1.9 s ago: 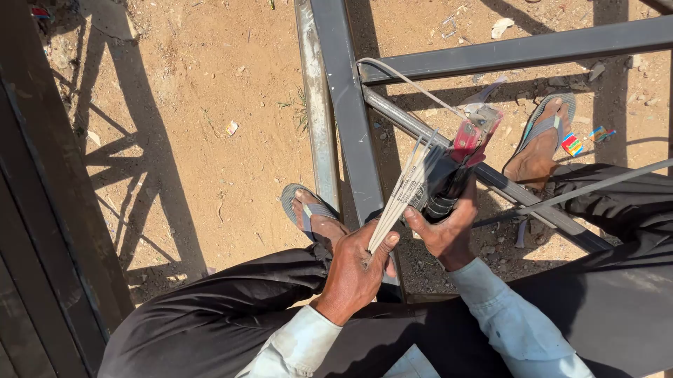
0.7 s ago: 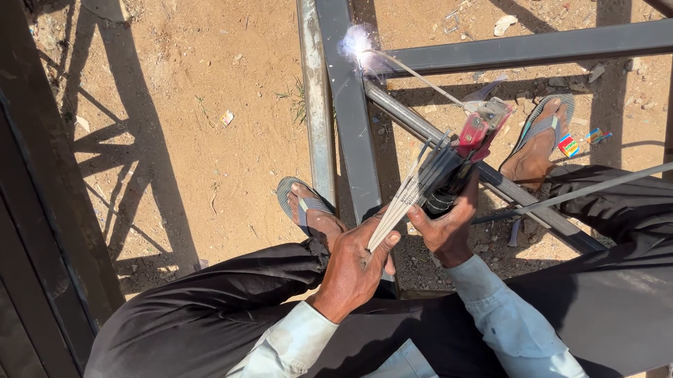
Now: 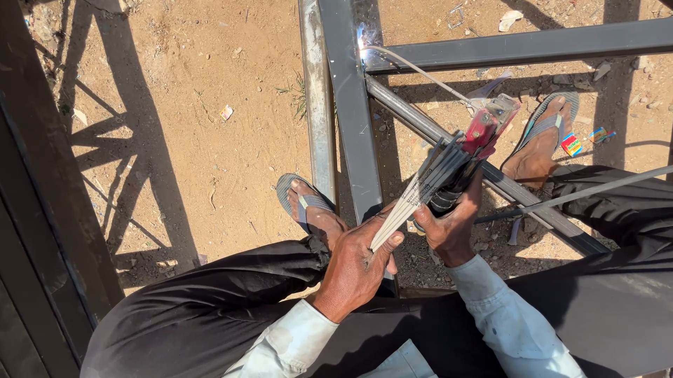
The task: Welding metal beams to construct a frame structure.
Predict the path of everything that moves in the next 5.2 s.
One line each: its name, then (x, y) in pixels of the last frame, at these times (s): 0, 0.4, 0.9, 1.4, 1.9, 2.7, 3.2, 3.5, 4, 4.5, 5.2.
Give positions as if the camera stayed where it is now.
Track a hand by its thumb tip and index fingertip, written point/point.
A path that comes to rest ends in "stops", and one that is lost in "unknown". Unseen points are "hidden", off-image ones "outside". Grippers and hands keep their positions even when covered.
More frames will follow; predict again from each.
left hand: (405, 236)/(405, 209) (405, 236)/(405, 211) (404, 237)/(404, 212) (405, 237)/(404, 207) (405, 235)/(406, 210) (405, 236)/(405, 209) (401, 236)/(407, 219) stops
right hand: (416, 204)/(447, 156) (416, 205)/(449, 153) (417, 205)/(449, 153) (417, 204)/(452, 155) (418, 204)/(455, 154) (423, 203)/(463, 152) (420, 201)/(453, 156) stops

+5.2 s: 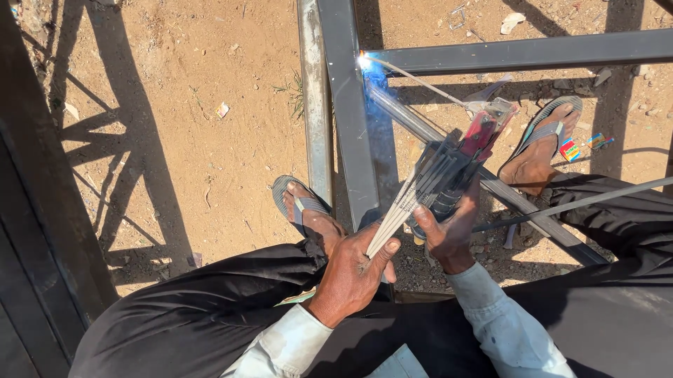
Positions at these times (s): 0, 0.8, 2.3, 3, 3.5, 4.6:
red and black electrode holder: (469, 155) (461, 152) (464, 152) (485, 154) (460, 150) (461, 151)
right hand: (415, 207)/(448, 158) (409, 206)/(443, 152) (415, 205)/(444, 156) (426, 210)/(472, 158) (411, 206)/(444, 154) (417, 206)/(443, 156)

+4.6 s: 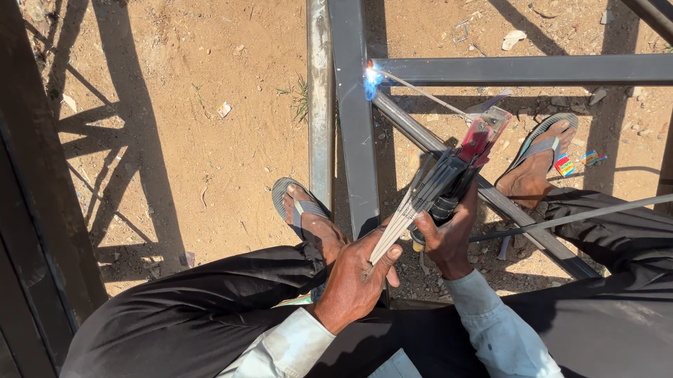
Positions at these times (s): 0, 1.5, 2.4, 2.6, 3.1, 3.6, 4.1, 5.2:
red and black electrode holder: (466, 163) (463, 163) (475, 161) (462, 158) (455, 160) (453, 162) (450, 163) (447, 164)
bundle of welding rods: (406, 210) (407, 211) (407, 214) (403, 212) (370, 202) (353, 202) stops
left hand: (402, 249)/(403, 229) (404, 249)/(404, 230) (402, 251)/(404, 225) (400, 248)/(400, 221) (381, 241)/(391, 214) (373, 238)/(382, 209) (372, 236)/(381, 211) (371, 236)/(389, 219)
right hand: (420, 214)/(446, 166) (419, 215)/(445, 167) (424, 214)/(459, 163) (416, 213)/(442, 165) (409, 207)/(438, 166) (407, 209)/(433, 171) stops

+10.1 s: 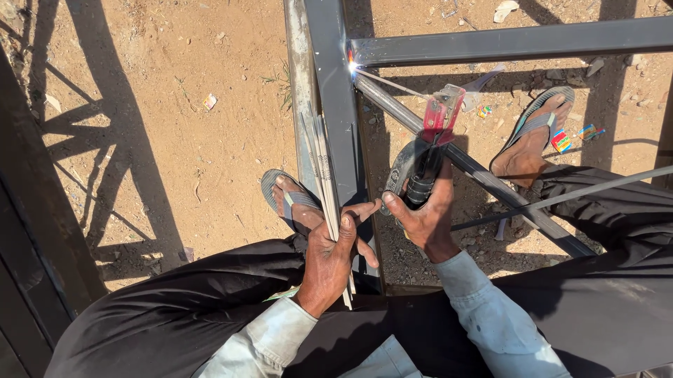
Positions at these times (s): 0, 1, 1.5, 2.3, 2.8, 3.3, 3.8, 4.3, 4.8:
red and black electrode holder: (431, 144) (428, 146) (430, 145) (429, 147) (432, 147) (433, 150) (431, 150) (425, 150) (423, 155)
left hand: (349, 215)/(373, 207) (349, 218)/(372, 209) (349, 217)/(371, 209) (349, 216)/(372, 210) (350, 215)/(373, 209) (352, 220)/(376, 213) (352, 222)/(375, 216) (349, 222)/(370, 216) (348, 225)/(368, 224)

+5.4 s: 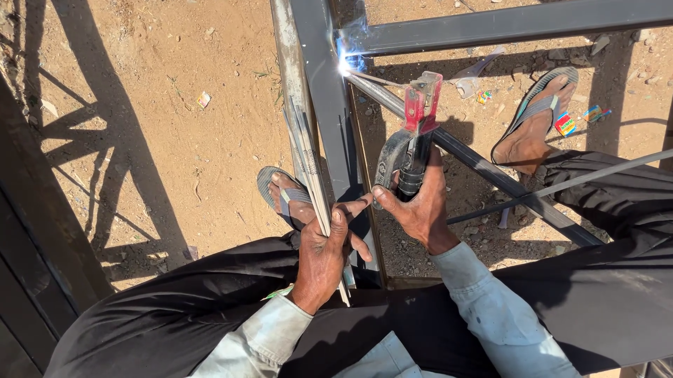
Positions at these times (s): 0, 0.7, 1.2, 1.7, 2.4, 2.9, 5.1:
red and black electrode holder: (416, 134) (413, 137) (416, 140) (415, 141) (414, 142) (414, 144) (611, 107)
right hand: (378, 188)/(414, 140) (374, 190)/(408, 145) (376, 192)/(416, 144) (375, 194)/(413, 141) (376, 195)/(417, 141) (375, 198)/(417, 143) (628, 111)/(574, 123)

